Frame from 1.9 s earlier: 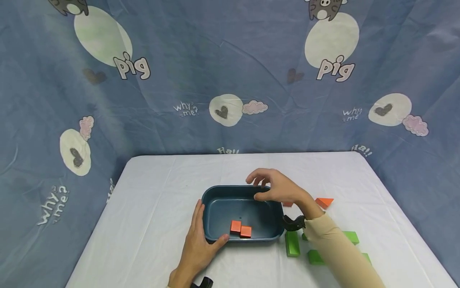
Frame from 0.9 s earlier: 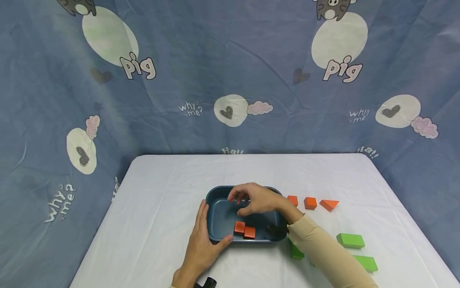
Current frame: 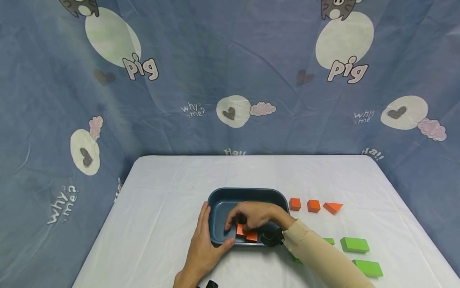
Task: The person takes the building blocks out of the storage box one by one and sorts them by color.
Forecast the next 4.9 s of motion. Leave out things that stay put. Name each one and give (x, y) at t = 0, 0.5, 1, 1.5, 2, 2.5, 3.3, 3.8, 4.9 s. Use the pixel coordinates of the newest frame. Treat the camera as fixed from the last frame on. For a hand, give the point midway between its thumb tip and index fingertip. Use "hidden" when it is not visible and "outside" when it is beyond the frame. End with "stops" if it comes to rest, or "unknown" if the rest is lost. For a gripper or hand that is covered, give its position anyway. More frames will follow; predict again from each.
orange cube block: (241, 230) (242, 231) (244, 233) (241, 229) (238, 224) (237, 217) (246, 207) (260, 198) (297, 190)
right hand: (229, 229) (237, 230) (238, 232) (237, 230) (234, 225) (231, 219) (238, 208) (252, 199) (288, 190)

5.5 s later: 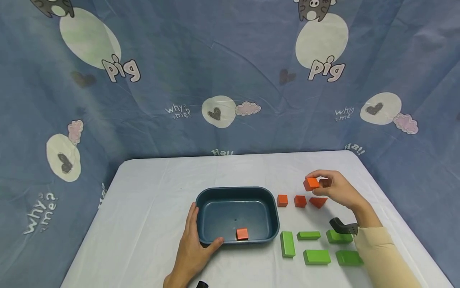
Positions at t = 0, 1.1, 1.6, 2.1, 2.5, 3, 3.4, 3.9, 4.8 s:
orange cube block: (311, 184) (344, 197) (343, 201) (341, 204) stops
right hand: (302, 185) (332, 197) (332, 201) (333, 205) (332, 202) (329, 186) (320, 183) (301, 182) (273, 179)

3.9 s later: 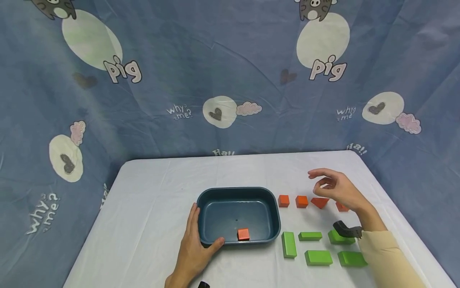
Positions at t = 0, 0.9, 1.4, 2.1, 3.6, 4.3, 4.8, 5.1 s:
right hand: (302, 182) (274, 180) (259, 183) (237, 191) (229, 225) (233, 231) stops

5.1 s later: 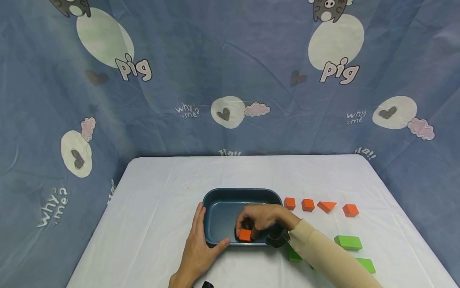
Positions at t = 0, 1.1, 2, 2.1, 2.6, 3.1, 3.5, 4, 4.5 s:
orange cube block: (245, 235) (255, 206) (298, 192) (302, 192) (324, 191) (347, 193) (362, 198) (373, 203) (372, 208)
right hand: (239, 235) (248, 207) (289, 193) (293, 193) (314, 192) (337, 193) (352, 198) (361, 202) (363, 208)

